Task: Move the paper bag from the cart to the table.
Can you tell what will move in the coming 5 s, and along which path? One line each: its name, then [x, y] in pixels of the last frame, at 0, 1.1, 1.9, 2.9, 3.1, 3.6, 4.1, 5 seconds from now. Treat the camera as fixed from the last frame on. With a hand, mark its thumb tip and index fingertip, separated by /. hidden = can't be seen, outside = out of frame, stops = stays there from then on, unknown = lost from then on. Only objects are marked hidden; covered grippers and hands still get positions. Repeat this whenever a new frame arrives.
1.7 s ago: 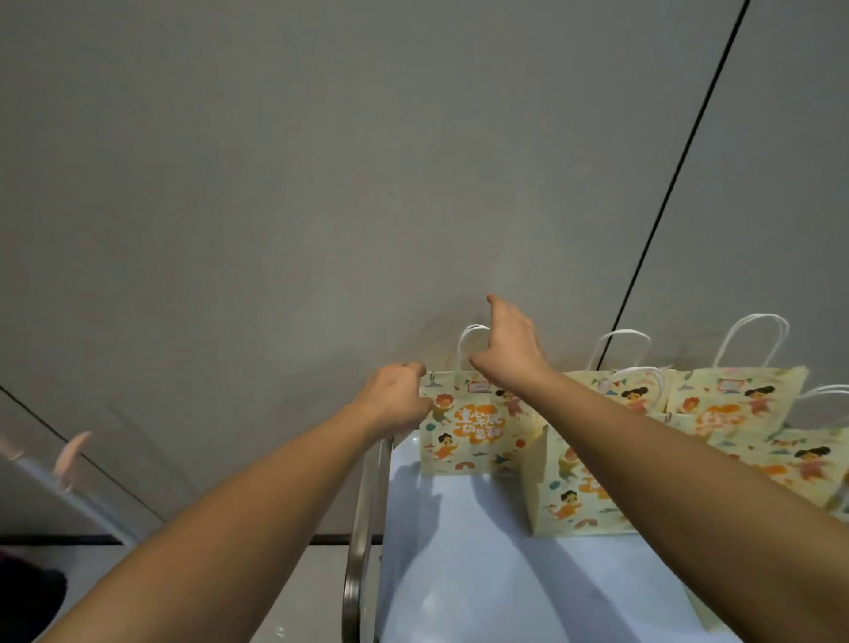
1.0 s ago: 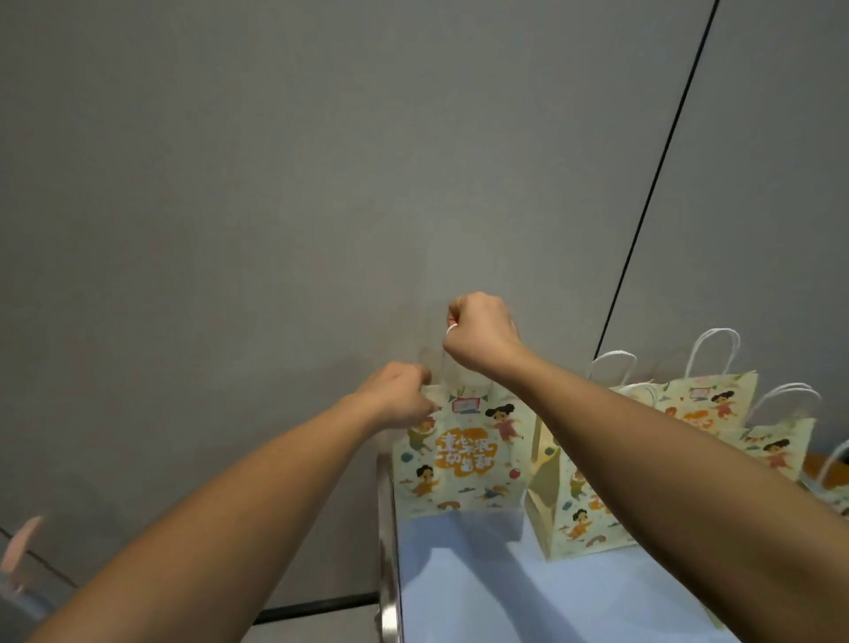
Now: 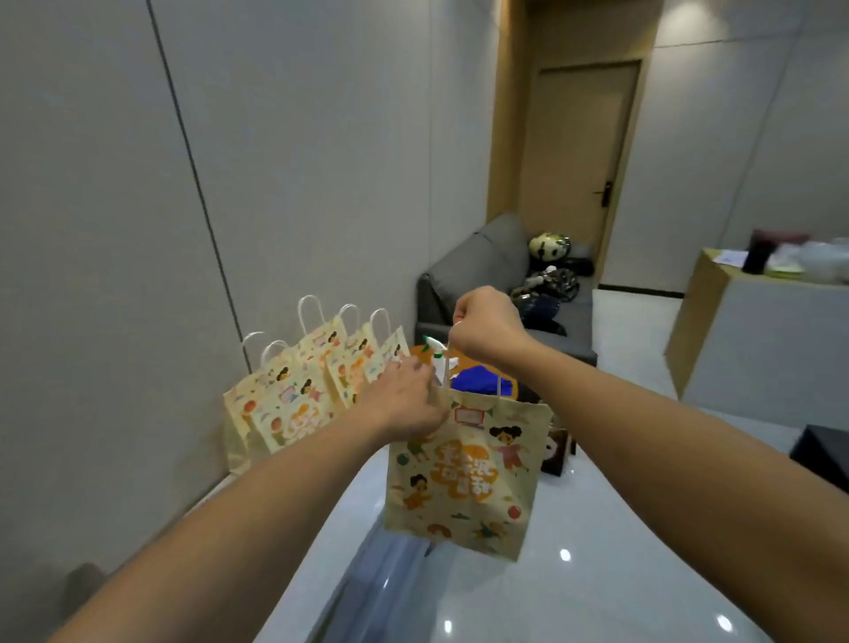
yellow cartoon paper bag: [464, 473] outside outside outside outside outside outside outside
left hand: [450, 403]/[434, 369] outside outside outside outside outside outside unknown
right hand: [470, 333]/[464, 337] outside outside outside outside outside outside outside

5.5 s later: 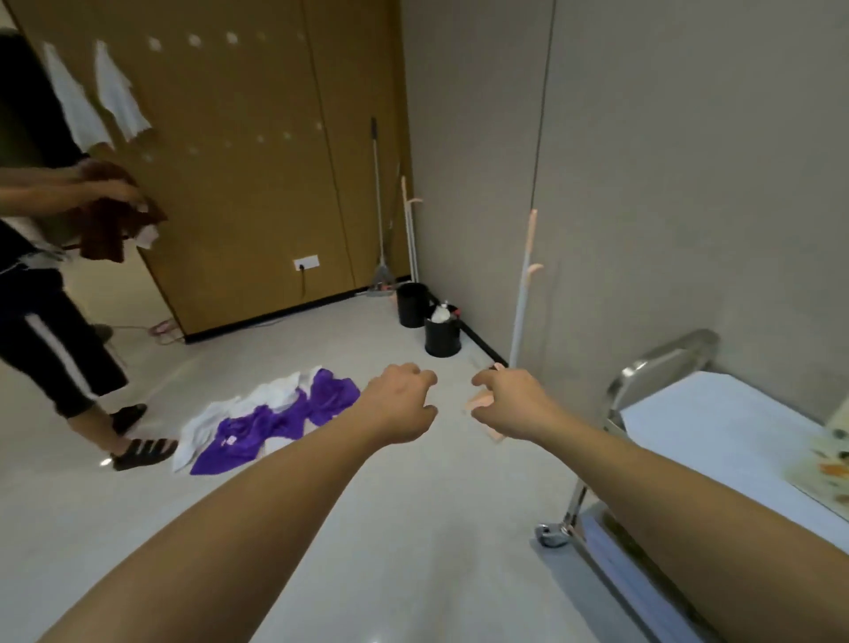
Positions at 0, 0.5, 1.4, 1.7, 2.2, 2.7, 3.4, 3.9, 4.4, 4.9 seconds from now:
yellow cartoon paper bag: hidden outside outside outside outside outside [835, 464] outside outside outside
left hand: [437, 402]/[435, 372] [591, 387]/[594, 372] [733, 369]/[761, 359] [817, 368]/[848, 360] outside outside outside outside unknown
right hand: [474, 409]/[472, 381] [636, 400]/[646, 381] [794, 408]/[838, 397] outside outside outside outside outside unknown

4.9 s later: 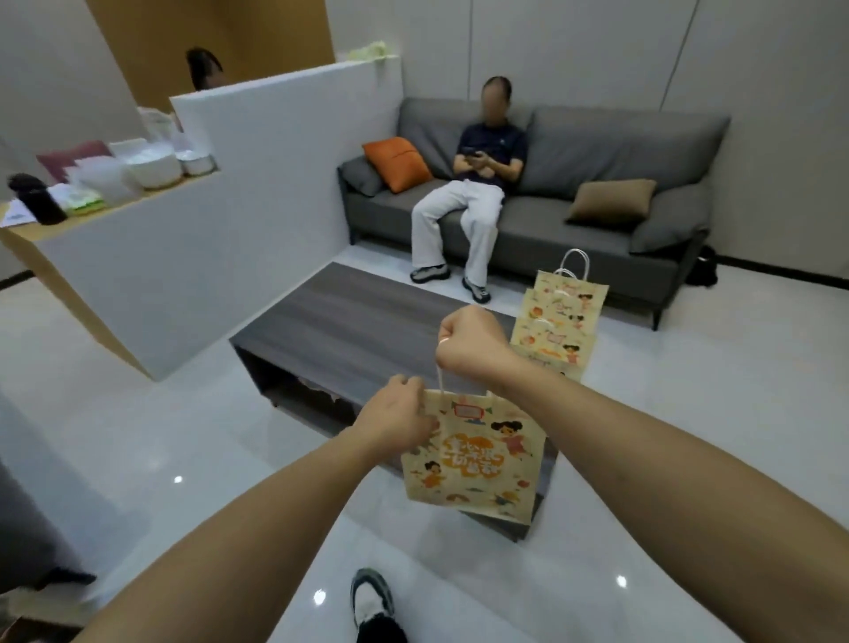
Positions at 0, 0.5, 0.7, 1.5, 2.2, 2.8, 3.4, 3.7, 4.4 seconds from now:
yellow cartoon paper bag: [471, 455] [525, 434] [521, 428] [519, 416] stops
left hand: [434, 410]/[426, 399] [499, 397]/[498, 383] [494, 401]/[500, 386] [495, 378]/[500, 366] [476, 344]/[464, 330] [250, 380]/[225, 361] outside unknown
right hand: [456, 353]/[448, 356] [524, 362]/[525, 355] [523, 359]/[527, 357] [520, 349]/[523, 343] [496, 332]/[495, 323] [286, 368]/[274, 350] outside unknown

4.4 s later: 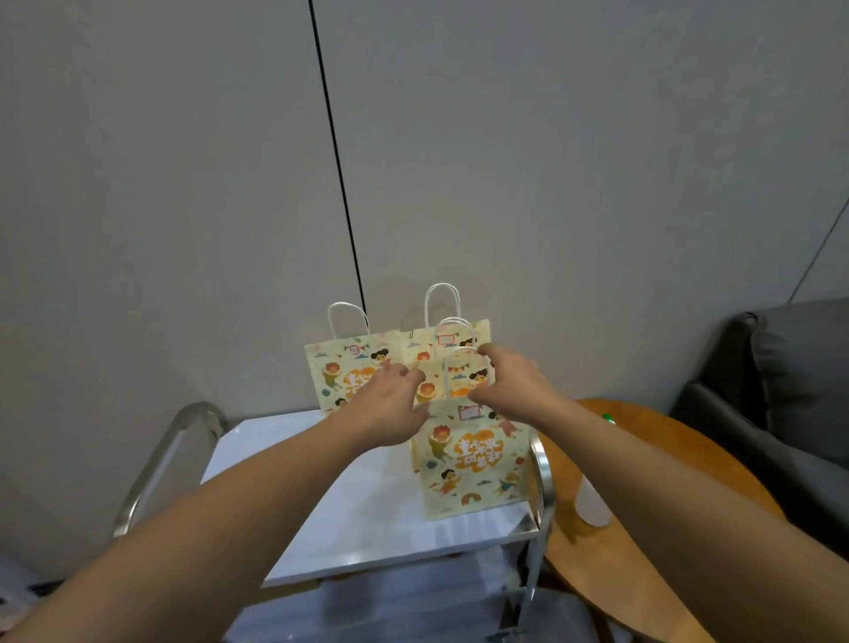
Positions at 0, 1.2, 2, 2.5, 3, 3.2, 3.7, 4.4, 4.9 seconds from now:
yellow cartoon paper bag: [475, 453] [496, 540] outside hidden hidden hidden hidden hidden hidden
left hand: [435, 403]/[422, 373] [484, 458]/[498, 458] unknown
right hand: [468, 395]/[476, 348] [504, 389]/[514, 412] unknown

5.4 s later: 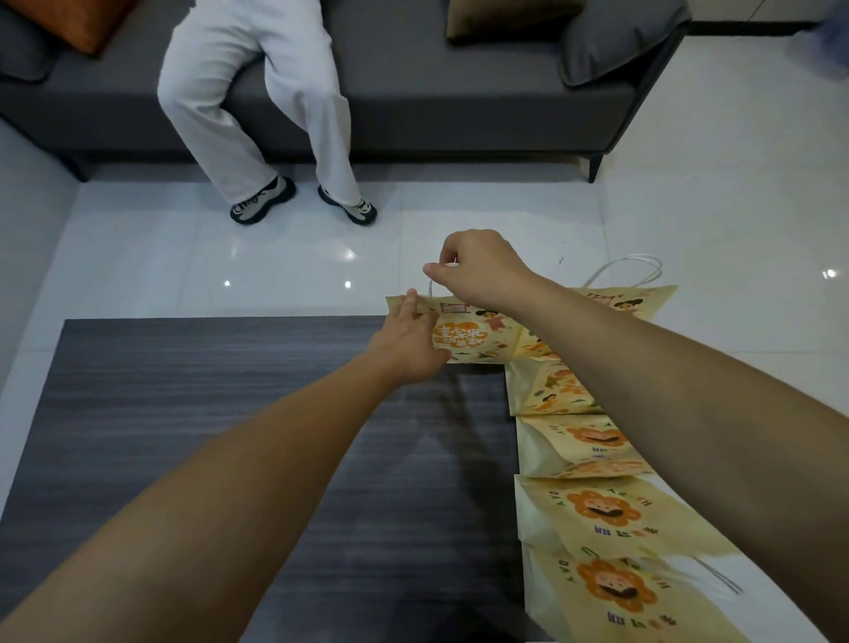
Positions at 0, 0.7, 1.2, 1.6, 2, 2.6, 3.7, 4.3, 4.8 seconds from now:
yellow cartoon paper bag: [459, 331] [448, 354] stops
left hand: [450, 348]/[434, 305] [423, 364]/[414, 297] outside unknown
right hand: [426, 262]/[442, 270] [464, 336]/[498, 261] outside unknown

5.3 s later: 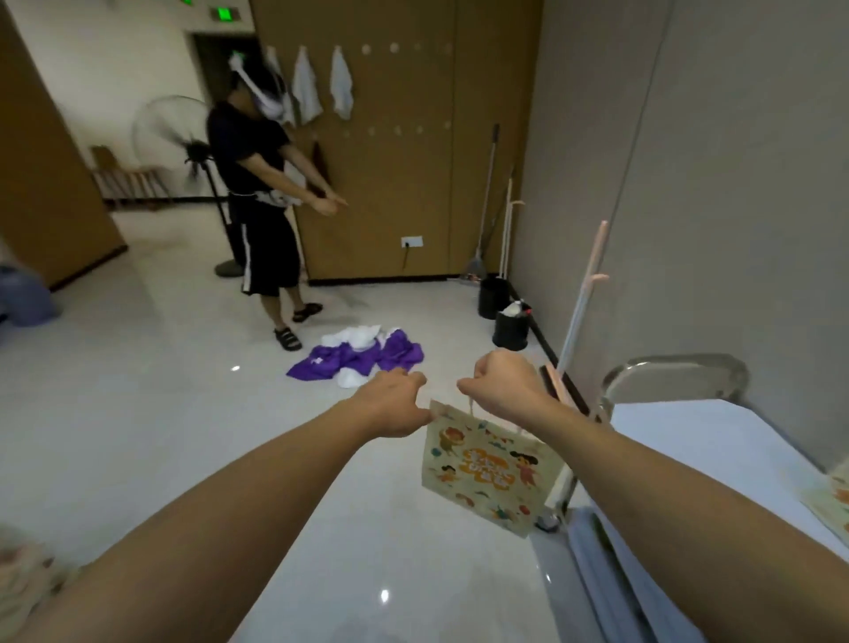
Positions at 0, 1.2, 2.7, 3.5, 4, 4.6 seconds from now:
yellow cartoon paper bag: [488, 468] outside outside outside outside outside
left hand: [437, 409]/[423, 375] outside outside outside outside outside
right hand: [462, 383]/[476, 399] outside outside outside outside outside

